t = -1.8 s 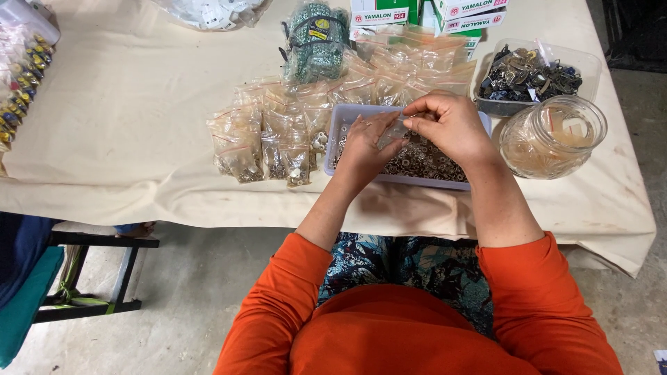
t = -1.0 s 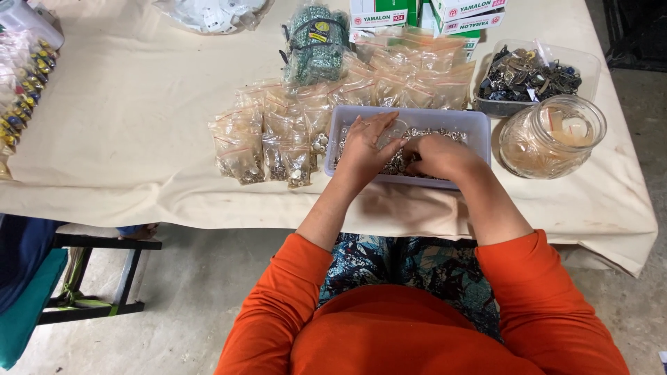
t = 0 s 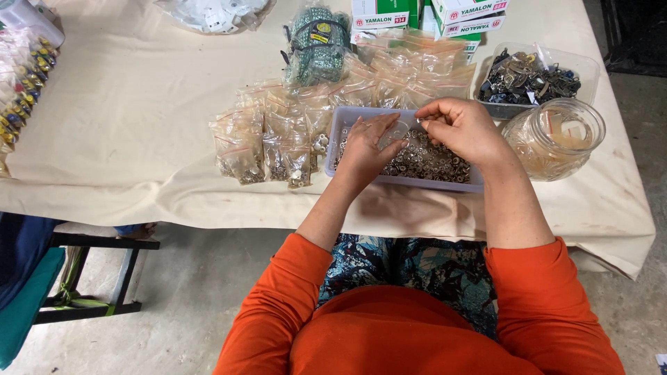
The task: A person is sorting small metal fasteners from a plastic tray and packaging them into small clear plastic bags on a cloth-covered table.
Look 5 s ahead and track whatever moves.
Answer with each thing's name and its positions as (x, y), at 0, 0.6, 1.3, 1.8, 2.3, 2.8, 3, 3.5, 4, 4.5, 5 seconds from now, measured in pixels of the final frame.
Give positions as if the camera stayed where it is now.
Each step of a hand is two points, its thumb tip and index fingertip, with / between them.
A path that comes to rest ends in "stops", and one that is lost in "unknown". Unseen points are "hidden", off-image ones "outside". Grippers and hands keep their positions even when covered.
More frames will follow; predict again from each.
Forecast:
right hand: (426, 130)/(418, 120) (419, 127)/(408, 120) (412, 152)/(407, 138) (421, 143)/(417, 146) (419, 113)/(415, 107) (410, 118)/(406, 110) (410, 117)/(405, 110) (412, 121)/(405, 114) (398, 168)/(400, 161) (412, 167)/(415, 159) (425, 142)/(420, 139)

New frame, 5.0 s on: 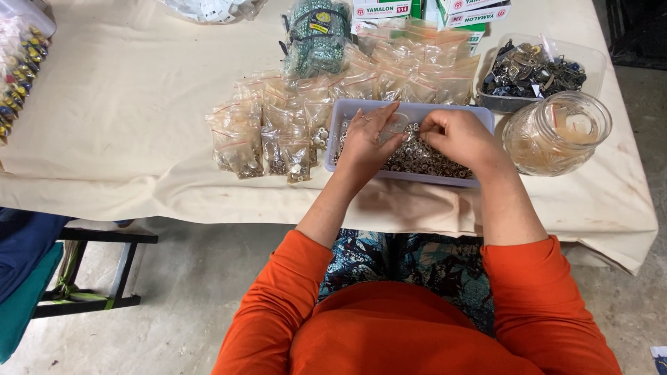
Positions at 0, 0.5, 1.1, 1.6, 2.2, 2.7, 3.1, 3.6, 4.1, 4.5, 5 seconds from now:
small clear zip bag: (392, 126) (392, 126) (391, 127) (391, 126) (393, 126) (392, 130) (405, 139) (401, 213) (298, 138) (316, 138) (316, 138)
left hand: (406, 135)/(398, 102) (406, 136)/(398, 102) (406, 136)/(398, 104) (406, 136)/(398, 104) (406, 137)/(399, 104) (410, 141)/(403, 103) (422, 154)/(421, 131) (394, 225)/(398, 220) (307, 145)/(301, 142) (319, 152)/(293, 122) (324, 153)/(291, 121)
right hand: (427, 136)/(422, 133) (416, 114)/(410, 105) (417, 147)/(416, 130) (425, 144)/(421, 140) (414, 110)/(409, 106) (414, 135)/(408, 131) (414, 133)/(421, 112) (406, 218)/(403, 217) (432, 230)/(425, 215) (435, 230)/(424, 214) (582, 116)/(574, 111)

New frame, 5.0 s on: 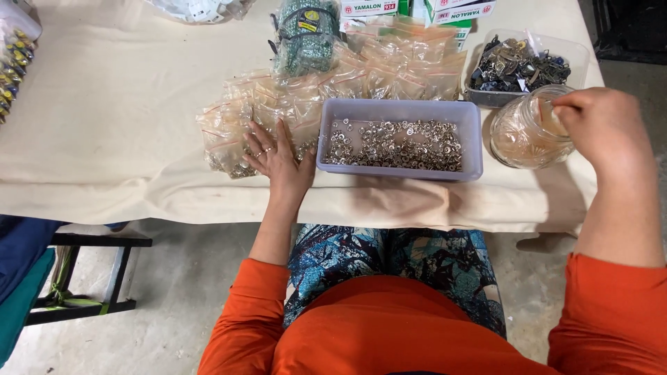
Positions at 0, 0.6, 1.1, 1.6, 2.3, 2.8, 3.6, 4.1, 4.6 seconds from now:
small clear zip bag: hidden hidden (569, 101) (443, 155) (392, 190) (396, 194) (399, 249) (390, 253) (385, 226)
left hand: (313, 151)/(279, 119) (310, 151)/(279, 122) (305, 146)/(280, 120) (419, 200)/(398, 142) (390, 168)/(409, 165) (401, 191)/(405, 179) (403, 269)/(415, 235) (397, 264)/(413, 234) (386, 247)/(399, 214)
right hand: (561, 109)/(554, 104) (535, 119)/(534, 131) (592, 111)/(599, 109) (475, 173)/(450, 168) (412, 218)/(413, 206) (413, 202)/(404, 193) (405, 271)/(380, 252) (400, 268)/(391, 264) (463, 151)/(439, 128)

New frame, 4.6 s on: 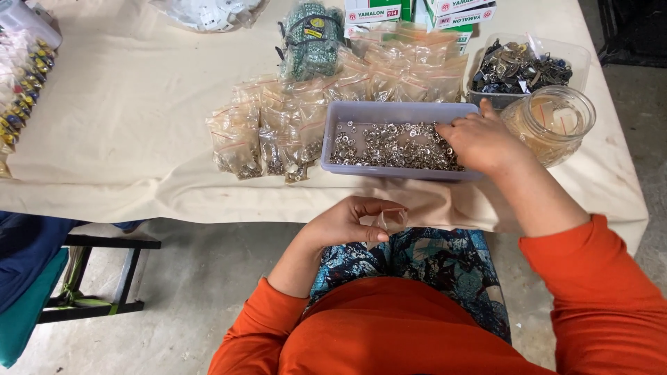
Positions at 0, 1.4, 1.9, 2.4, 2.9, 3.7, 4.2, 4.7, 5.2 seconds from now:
small clear zip bag: (388, 223) (381, 124) stops
left hand: (389, 243)/(402, 212) (396, 139)/(383, 104) stops
right hand: (467, 152)/(442, 130) (420, 139)/(420, 136) (400, 118)/(395, 106) (394, 116)/(387, 101) (396, 115)/(388, 108) (398, 111)/(389, 110) (422, 157)/(419, 143) (424, 131)/(421, 124) (419, 122)/(418, 108)

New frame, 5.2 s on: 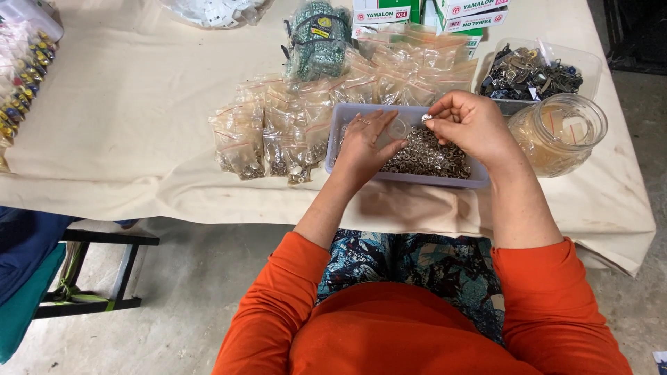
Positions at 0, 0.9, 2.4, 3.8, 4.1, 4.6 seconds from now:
right hand: (431, 128)/(430, 114) (414, 122)/(406, 116) (430, 132)/(424, 129) (410, 154)/(408, 149) (423, 131)/(422, 126) (424, 117)/(417, 112)

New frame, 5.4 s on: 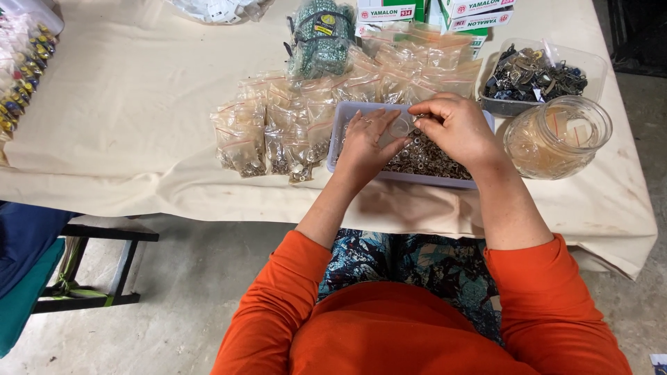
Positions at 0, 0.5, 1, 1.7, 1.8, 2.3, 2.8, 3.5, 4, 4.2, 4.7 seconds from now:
right hand: (421, 120)/(412, 110) (414, 121)/(406, 116) (420, 169)/(431, 142) (426, 124)/(427, 114) (425, 123)/(426, 112) (417, 121)/(410, 116) (408, 164)/(405, 156) (434, 136)/(431, 127) (412, 119)/(406, 114) (410, 119)/(399, 115) (430, 130)/(425, 125)

